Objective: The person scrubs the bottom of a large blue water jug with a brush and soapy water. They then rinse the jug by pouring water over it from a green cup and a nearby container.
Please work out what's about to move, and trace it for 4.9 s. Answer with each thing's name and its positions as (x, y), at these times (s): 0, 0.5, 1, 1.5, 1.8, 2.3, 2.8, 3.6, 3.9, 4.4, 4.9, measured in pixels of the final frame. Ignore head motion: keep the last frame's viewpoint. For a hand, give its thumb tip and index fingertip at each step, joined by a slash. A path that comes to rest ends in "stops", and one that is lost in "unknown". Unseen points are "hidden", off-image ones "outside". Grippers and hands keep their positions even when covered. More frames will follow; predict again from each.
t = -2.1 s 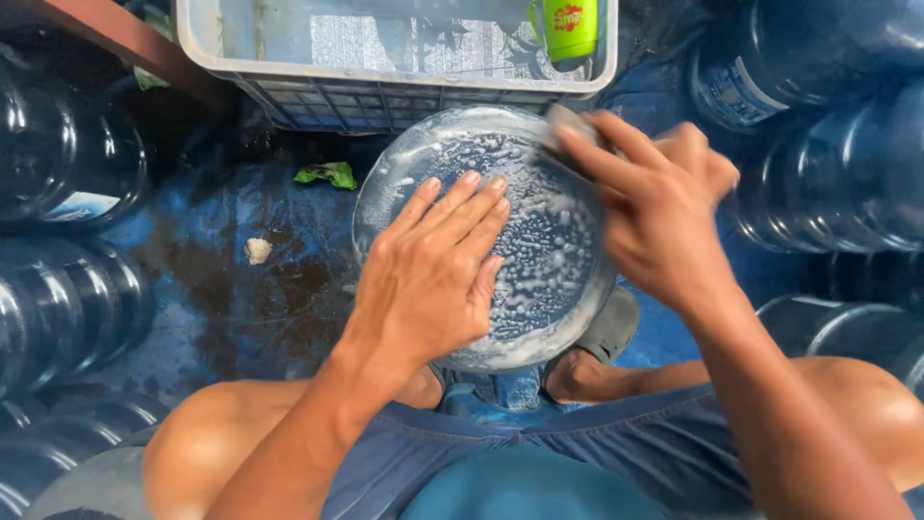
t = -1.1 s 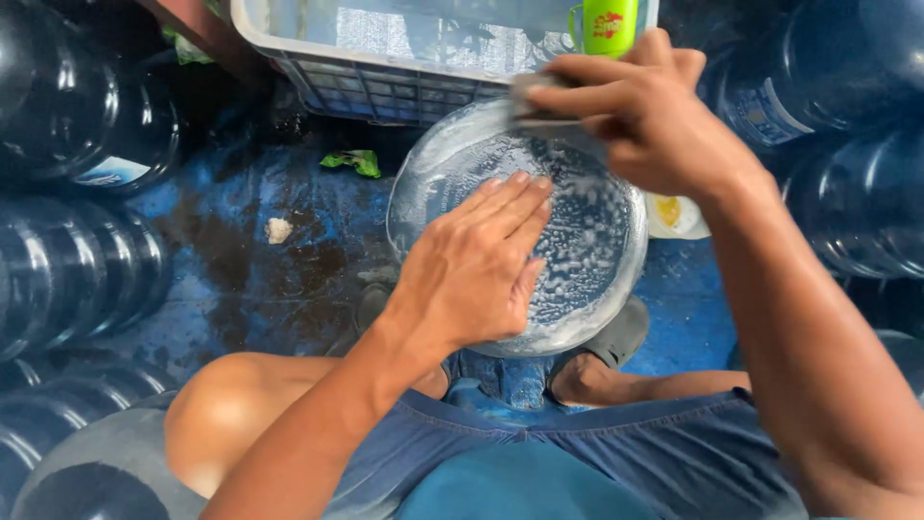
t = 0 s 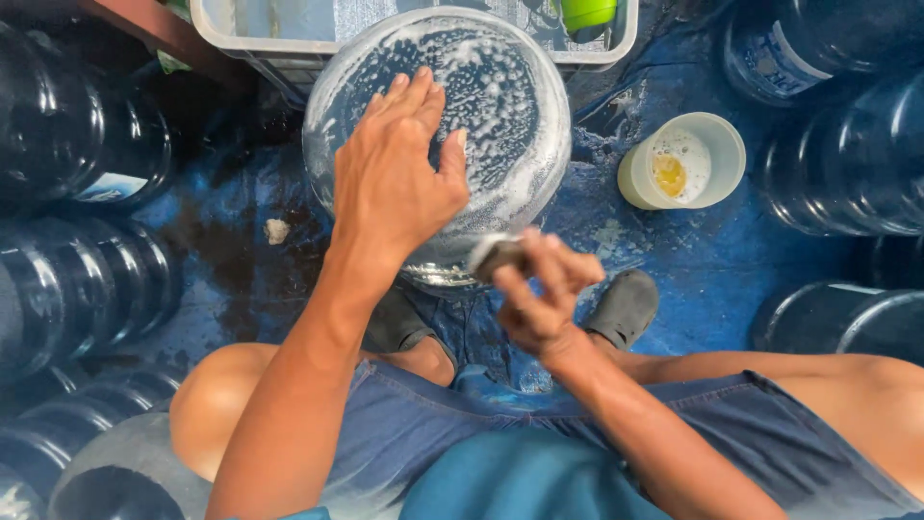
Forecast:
large blue water jug: (437, 140) (428, 141) (422, 150) (424, 167) (425, 169) (422, 174) (417, 172) (431, 176) (428, 179) (422, 177) (424, 168)
small scrub brush: (498, 256) (568, 178) (516, 212) (531, 244) (504, 269) (559, 215) (495, 260) (527, 264) (513, 280) (567, 212) (527, 250)
left hand: (458, 137)/(437, 83) (442, 143)/(431, 87) (432, 149)/(434, 108) (448, 156)/(446, 138) (449, 157)/(447, 148) (448, 167)/(441, 169) (443, 173)/(445, 171) (457, 196)/(444, 204) (453, 198)/(439, 206) (455, 189)/(446, 194) (454, 183)/(454, 181)
right hand: (517, 282)/(500, 272) (561, 208)/(585, 186) (525, 262)/(528, 226) (542, 276)/(529, 258) (510, 318)/(501, 285) (555, 252)/(566, 227) (511, 285)/(490, 272) (541, 290)/(522, 273) (529, 315)/(507, 293) (559, 242)/(585, 202) (524, 280)/(528, 262)

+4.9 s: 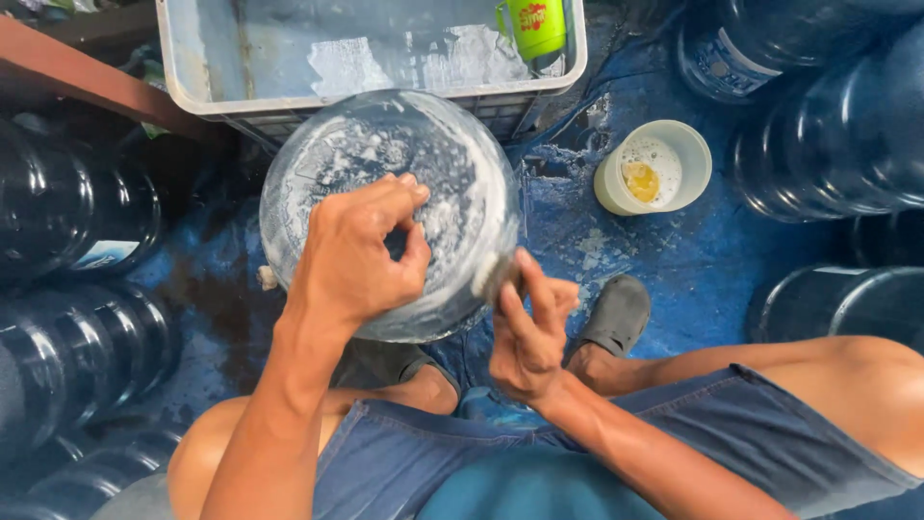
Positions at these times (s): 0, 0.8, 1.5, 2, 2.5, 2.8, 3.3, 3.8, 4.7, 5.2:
large blue water jug: (390, 215) (456, 250) (458, 258) (403, 238) (415, 246) (387, 226) (358, 242) (350, 218) (467, 213) (458, 215)
small scrub brush: (500, 279) (317, 219) (433, 121) (500, 147) (519, 150) (526, 220) (574, 170) hidden hidden (655, 157)
left hand: (420, 226)/(420, 224) (506, 293)/(502, 301) (503, 276)/(507, 285) (444, 245)/(450, 220) (458, 251)/(466, 238) (417, 213)/(406, 231) (368, 207)/(347, 235) (395, 228)/(386, 215) (392, 227)/(345, 160) (382, 222)/(345, 166)
right hand: (501, 307)/(499, 291) (381, 205)/(299, 225) (487, 133)/(407, 102) (543, 185)/(495, 133) (553, 183)/(510, 130) (540, 258)/(534, 208) (593, 183)/(574, 156) (613, 149)/(603, 141) (573, 216)/(575, 172) (658, 183)/(646, 155)

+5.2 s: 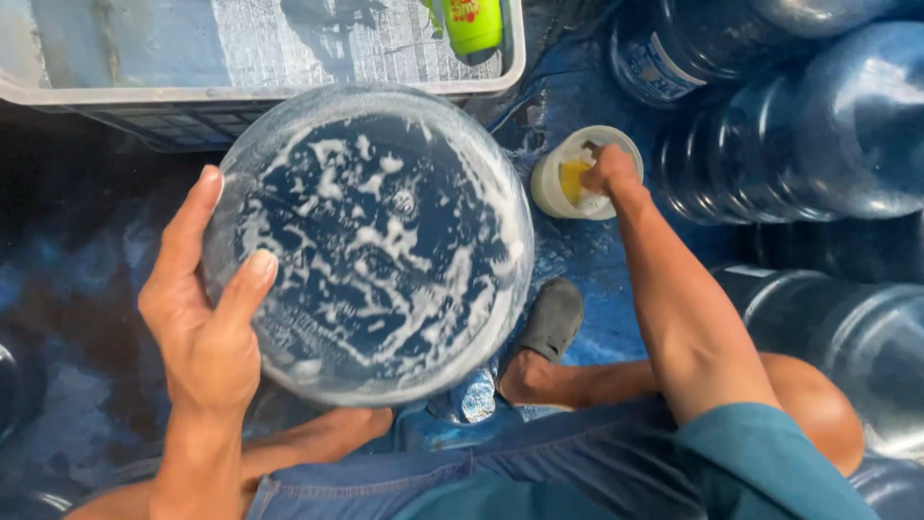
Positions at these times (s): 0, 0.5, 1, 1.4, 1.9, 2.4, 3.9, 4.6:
large blue water jug: (368, 243) (366, 238) (362, 240) (362, 255) (370, 280) (380, 293) (357, 264) (342, 216)
small scrub brush: (592, 152) (581, 151) (628, 140) (446, 165) (346, 244) (304, 300) (464, 183) (482, 279)
left hand: (266, 256)/(210, 185) (268, 260)/(212, 180) (251, 243)/(207, 175) (247, 244)/(212, 179) (268, 270)/(241, 202) (228, 291)/(255, 219) (210, 275)/(229, 212) (185, 263)/(215, 198)
right hand: (595, 179)/(584, 149) (556, 163)/(579, 170) (609, 134)/(632, 134) (458, 197)/(443, 113) (424, 279)/(344, 250) (381, 323)/(305, 301) (504, 226)/(460, 177) (484, 323)/(480, 297)

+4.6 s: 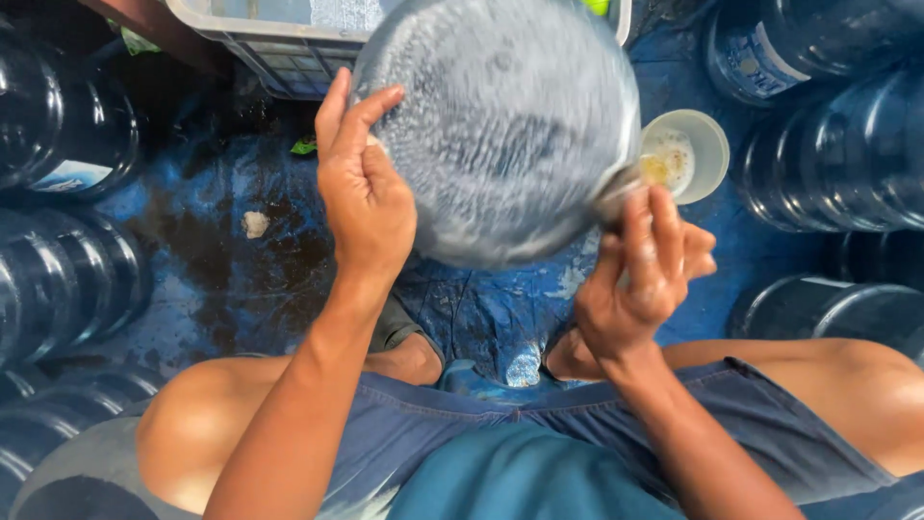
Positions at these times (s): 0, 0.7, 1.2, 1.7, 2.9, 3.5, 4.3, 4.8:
large blue water jug: (495, 127) (479, 97) (493, 95) (502, 126) (537, 191) (544, 188) (498, 178) (460, 137)
small scrub brush: (618, 194) (583, 186) (623, 158) (594, 205) (565, 0) (485, 64) (626, 58) (611, 179)
left hand: (362, 150)/(396, 96) (426, 121)/(409, 79) (437, 135)/(421, 88) (437, 160)/(428, 105) (470, 191)/(489, 143) (469, 199)/(491, 156) (407, 178)/(434, 138) (373, 92)/(376, 40)
right hand: (610, 237)/(614, 208) (575, 226)/(582, 202) (606, 199)/(632, 171) (614, 226)/(598, 203) (583, 60)/(541, 1) (540, 109)/(484, 56) (644, 99)/(612, 45) (596, 222)/(618, 188)

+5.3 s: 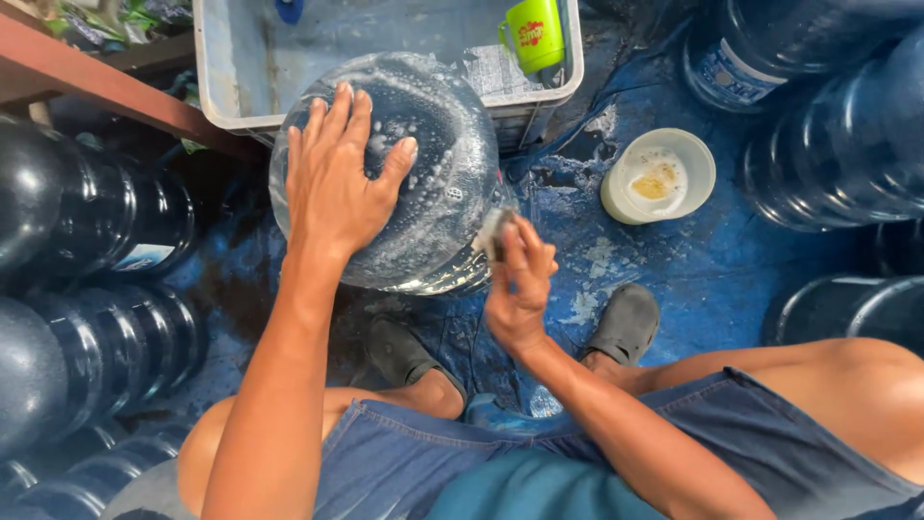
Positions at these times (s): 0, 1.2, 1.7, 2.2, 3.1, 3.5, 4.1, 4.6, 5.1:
large blue water jug: (387, 173) (396, 167) (412, 158) (410, 165) (378, 184) (391, 172) (435, 203) (424, 212) (408, 195)
small scrub brush: (498, 234) (486, 251) (494, 239) (482, 265) hidden hidden hidden hidden hidden
green plastic cup: (534, 35) (534, 35) (534, 35) (534, 35) (515, 20) (467, 71) (591, 75) (572, 140) (556, 157)
left hand: (407, 143)/(360, 94) (411, 97)/(355, 75) (438, 89)/(386, 57) (448, 102)/(400, 60) (424, 167)/(407, 104) (443, 162)/(417, 95) (454, 210)/(388, 108) (375, 184)/(355, 138) (343, 195)/(319, 154)
right hand: (502, 253)/(519, 221) (491, 263)/(486, 249) (494, 266)/(495, 242) (480, 273)/(489, 256) (502, 36)/outside (477, 89)/(475, 65) (576, 123)/(568, 28) (580, 178)/(550, 93) (565, 182)/(529, 110)

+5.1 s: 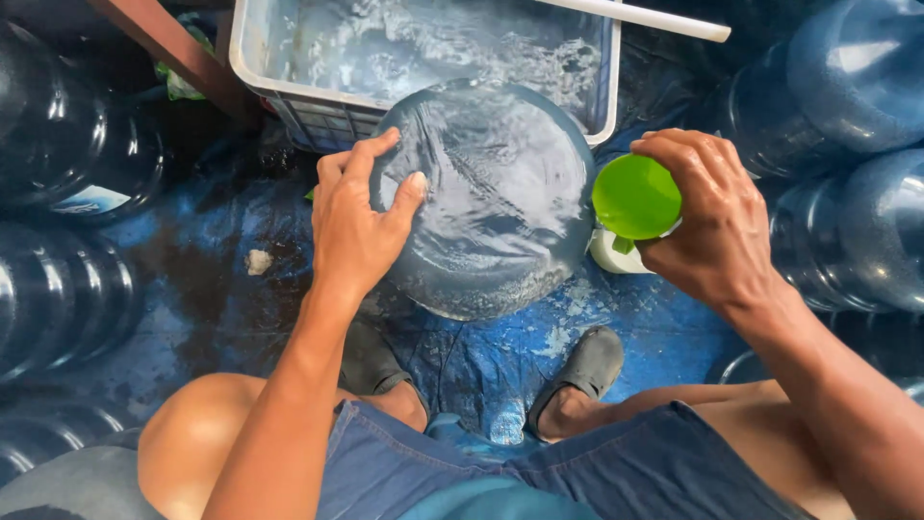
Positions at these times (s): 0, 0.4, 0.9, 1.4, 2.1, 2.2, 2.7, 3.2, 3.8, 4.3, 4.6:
large blue water jug: (482, 199) (477, 183) (496, 187) (498, 186) (495, 182) (493, 181) (494, 181) (500, 186) (475, 218) (450, 190) (459, 196)
green plastic cup: (637, 196) (646, 192) (635, 193) (638, 189) (675, 182) (679, 181) (680, 175) (699, 158) (606, 74) (533, 67) (525, 65)
left hand: (421, 184)/(398, 138) (443, 196)/(376, 157) (460, 200)/(388, 136) (453, 194)/(393, 148) (447, 186)/(385, 121) (444, 184)/(381, 120) (444, 183)/(381, 118) (448, 189)/(392, 118) (452, 182)/(382, 118) (438, 161)/(371, 92) (449, 163)/(388, 88)
right hand: (642, 221)/(639, 149) (638, 213)/(641, 145) (622, 210)/(633, 149) (623, 209)/(634, 149) (673, 188)/(657, 144) (674, 187)/(656, 147) (661, 187)/(645, 150) (666, 167)/(639, 155) (609, 121)/(620, 45) (535, 105)/(515, 72) (526, 117)/(528, 57)

